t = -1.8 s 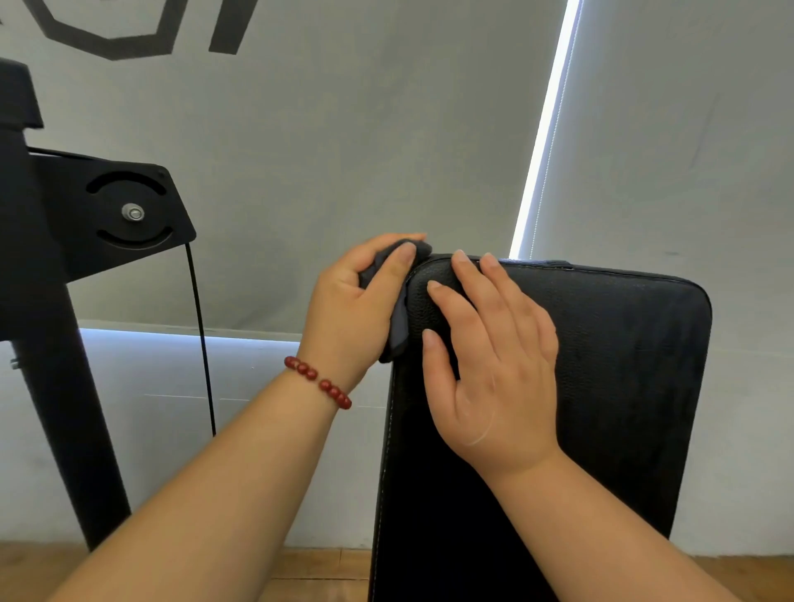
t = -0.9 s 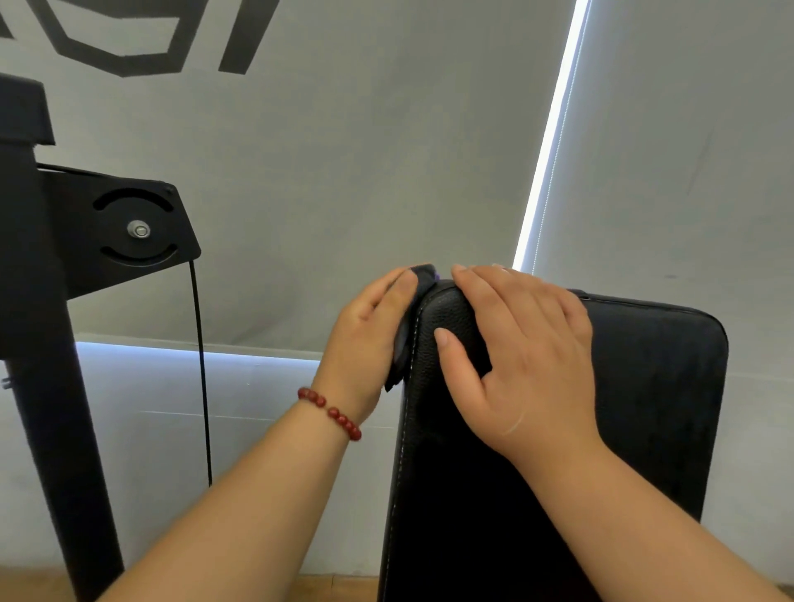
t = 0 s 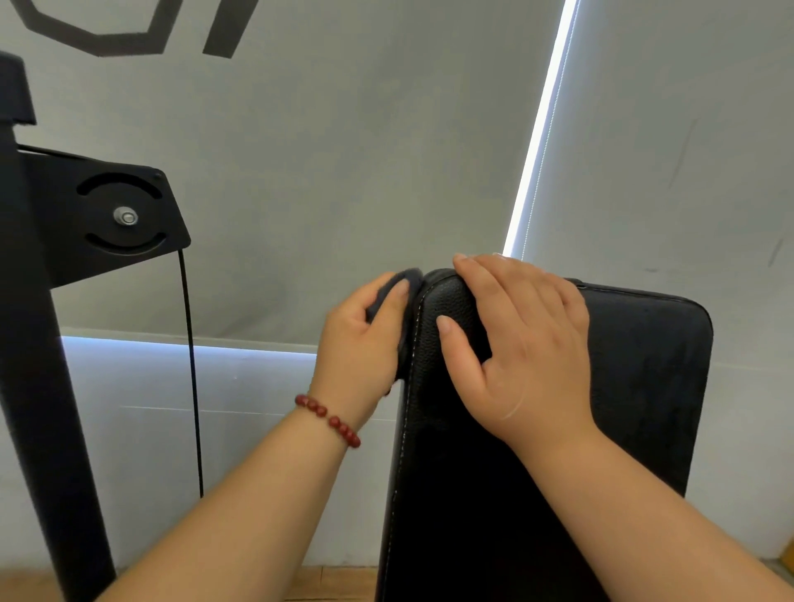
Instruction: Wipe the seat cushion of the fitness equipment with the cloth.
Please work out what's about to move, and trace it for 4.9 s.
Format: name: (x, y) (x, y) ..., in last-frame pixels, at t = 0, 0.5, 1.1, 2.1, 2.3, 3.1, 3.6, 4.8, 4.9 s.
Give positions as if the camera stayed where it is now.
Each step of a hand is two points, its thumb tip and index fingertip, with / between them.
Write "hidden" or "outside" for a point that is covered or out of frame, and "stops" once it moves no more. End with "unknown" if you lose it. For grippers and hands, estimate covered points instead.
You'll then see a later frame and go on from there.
dark gray-blue cloth: (399, 305) (401, 301) (395, 313) (386, 380) (393, 325) (385, 371) (384, 385) (382, 422) (379, 424)
left hand: (403, 283)/(424, 275) (404, 277)/(421, 263) (404, 293)/(412, 296) (400, 359)/(405, 364) (404, 293)/(408, 300) (393, 342)/(401, 354) (395, 357)/(401, 369) (394, 398)/(400, 407) (390, 398)/(397, 410)
right hand: (453, 308)/(466, 256) (453, 308)/(467, 254) (455, 328)/(476, 258) (442, 385)/(475, 314) (442, 386)/(475, 313) (441, 387)/(472, 317) (442, 386)/(473, 318) (436, 404)/(467, 339) (436, 405)/(468, 338)

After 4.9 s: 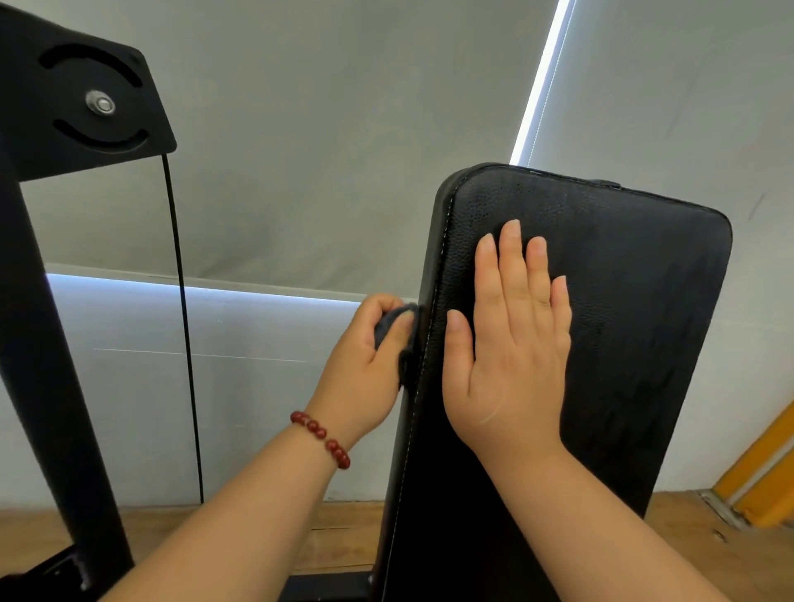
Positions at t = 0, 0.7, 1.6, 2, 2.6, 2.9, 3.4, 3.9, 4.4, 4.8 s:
dark gray-blue cloth: (397, 333) (407, 299) (411, 310) (403, 326) (387, 405) (402, 319) (404, 368) (387, 410) (380, 435) (380, 448)
left hand: (408, 307)/(416, 318) (419, 274)/(424, 288) (423, 281)/(422, 283) (417, 305)/(418, 309) (397, 385)/(405, 391) (414, 294)/(415, 300) (417, 358)/(417, 356) (399, 397)/(405, 398) (396, 418)/(400, 422) (393, 430)/(401, 436)
right hand: (464, 305)/(501, 234) (459, 317)/(499, 251) (456, 329)/(492, 264) (454, 329)/(494, 263) (453, 334)/(494, 268) (450, 355)/(487, 292) (447, 382)/(476, 320) (441, 422)/(463, 361) (436, 424)/(464, 364) (436, 429)/(462, 370)

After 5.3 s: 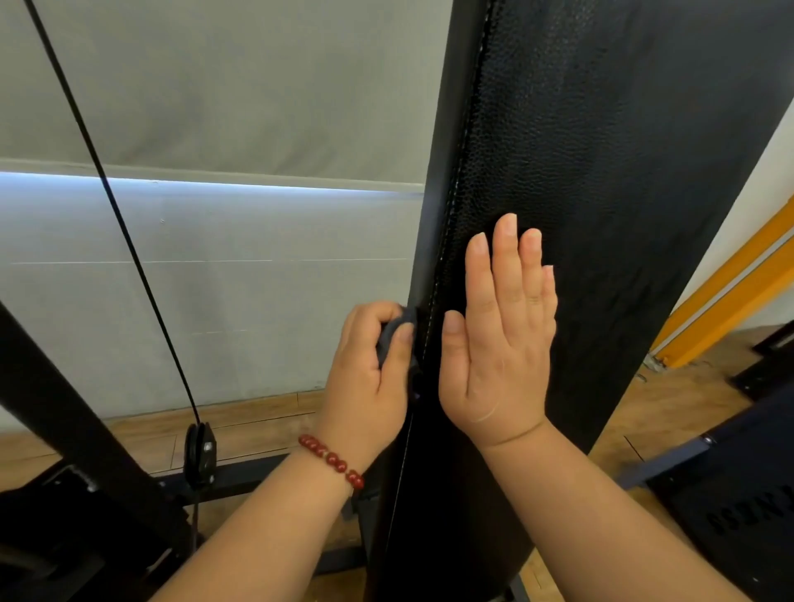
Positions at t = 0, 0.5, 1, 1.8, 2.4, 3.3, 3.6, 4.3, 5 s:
dark gray-blue cloth: (397, 339) (399, 355) (401, 337) (380, 410) (398, 372) (393, 410) (383, 431) (386, 443) (384, 456)
left hand: (407, 316)/(414, 322) (411, 335)/(417, 336) (407, 317)/(413, 316) (389, 391)/(399, 394) (401, 342)/(410, 350) (395, 386)/(403, 388) (388, 412)/(397, 409) (391, 417)/(394, 412) (382, 424)/(398, 428)
right hand: (461, 303)/(493, 231) (457, 341)/(475, 276) (458, 349)/(480, 287) (440, 384)/(466, 329) (443, 392)/(462, 338) (440, 414)/(455, 365) (439, 414)/(453, 363) (428, 430)/(451, 380) (435, 446)/(445, 395)

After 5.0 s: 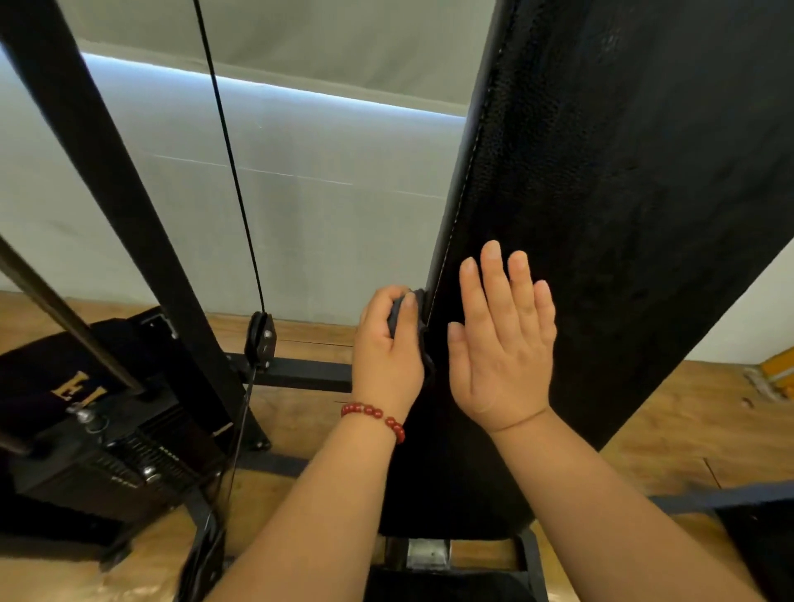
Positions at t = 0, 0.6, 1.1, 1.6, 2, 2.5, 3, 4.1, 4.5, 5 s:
dark gray-blue cloth: (407, 319) (413, 305) (405, 329) (407, 337) (407, 347) (401, 369) (398, 390) (377, 417) (383, 442) (384, 452)
left hand: (411, 288)/(426, 293) (419, 273)/(428, 273) (411, 297)/(424, 304) (412, 308)/(420, 308) (408, 321)/(417, 324) (401, 348)/(410, 349) (399, 360)/(408, 361) (389, 399)/(401, 411) (384, 414)/(396, 415) (384, 429)/(392, 425)
right hand: (459, 313)/(479, 252) (452, 321)/(482, 255) (441, 341)/(461, 289) (447, 355)/(463, 309) (443, 379)/(453, 337) (441, 387)/(454, 343) (432, 408)/(442, 370) (425, 418)/(438, 378) (419, 438)/(430, 403) (416, 455)/(426, 421)

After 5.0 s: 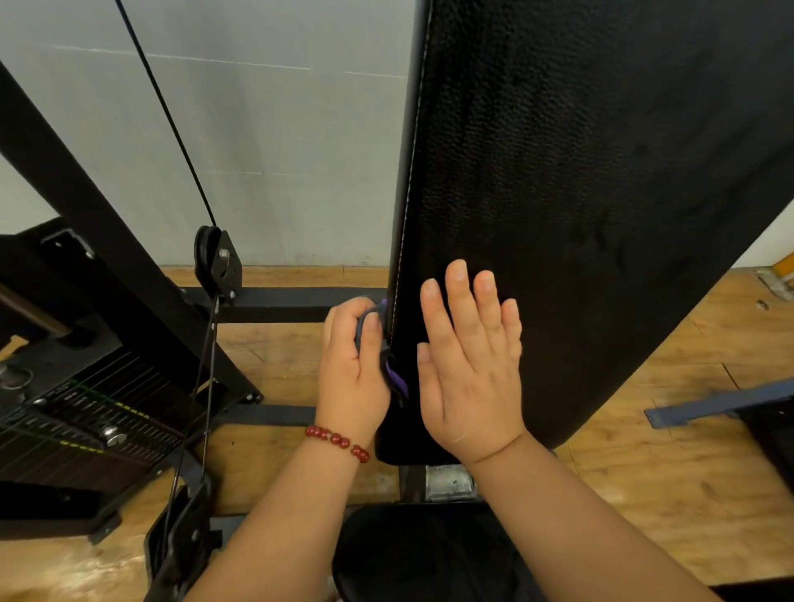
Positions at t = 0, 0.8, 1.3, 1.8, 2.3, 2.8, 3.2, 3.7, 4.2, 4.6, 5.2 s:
dark gray-blue cloth: (380, 344) (367, 319) (372, 355) (369, 352) (372, 371) (370, 379) (369, 378) (369, 400) (370, 403) (366, 409) (365, 408)
left hand: (377, 310)/(388, 306) (375, 293)/(389, 299) (370, 315)/(384, 320) (370, 322)/(383, 325) (372, 326)/(385, 325) (370, 346)/(384, 350) (370, 369)/(377, 359) (363, 388)/(374, 378) (362, 379)/(376, 375) (366, 383)/(380, 382) (366, 381)/(387, 383)
right hand: (429, 335)/(440, 272) (414, 354)/(429, 297) (416, 382)/(423, 330) (410, 383)/(422, 333) (412, 384)/(422, 335) (410, 393)/(420, 341) (411, 410)/(418, 360) (413, 426)/(416, 379) (411, 436)/(417, 388) (415, 434)/(420, 386) (408, 430)/(419, 391)

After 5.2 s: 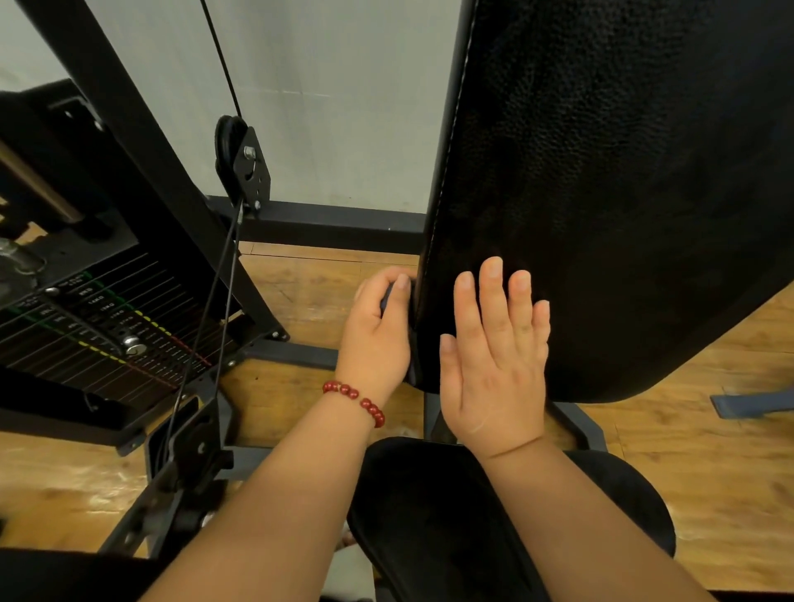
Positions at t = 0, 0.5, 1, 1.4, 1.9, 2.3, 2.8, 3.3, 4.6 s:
dark gray-blue cloth: (397, 305) (402, 323) (406, 372) (397, 419) (414, 503) outside hidden hidden hidden
left hand: (401, 274)/(428, 276) (392, 296)/(417, 298) (395, 336)/(415, 352) (386, 375)/(404, 385) (420, 544)/(413, 496) outside unknown
right hand: (453, 331)/(476, 267) (443, 332)/(474, 273) (440, 340)/(474, 282) (440, 408)/(460, 338) (485, 548)/(476, 492) outside unknown

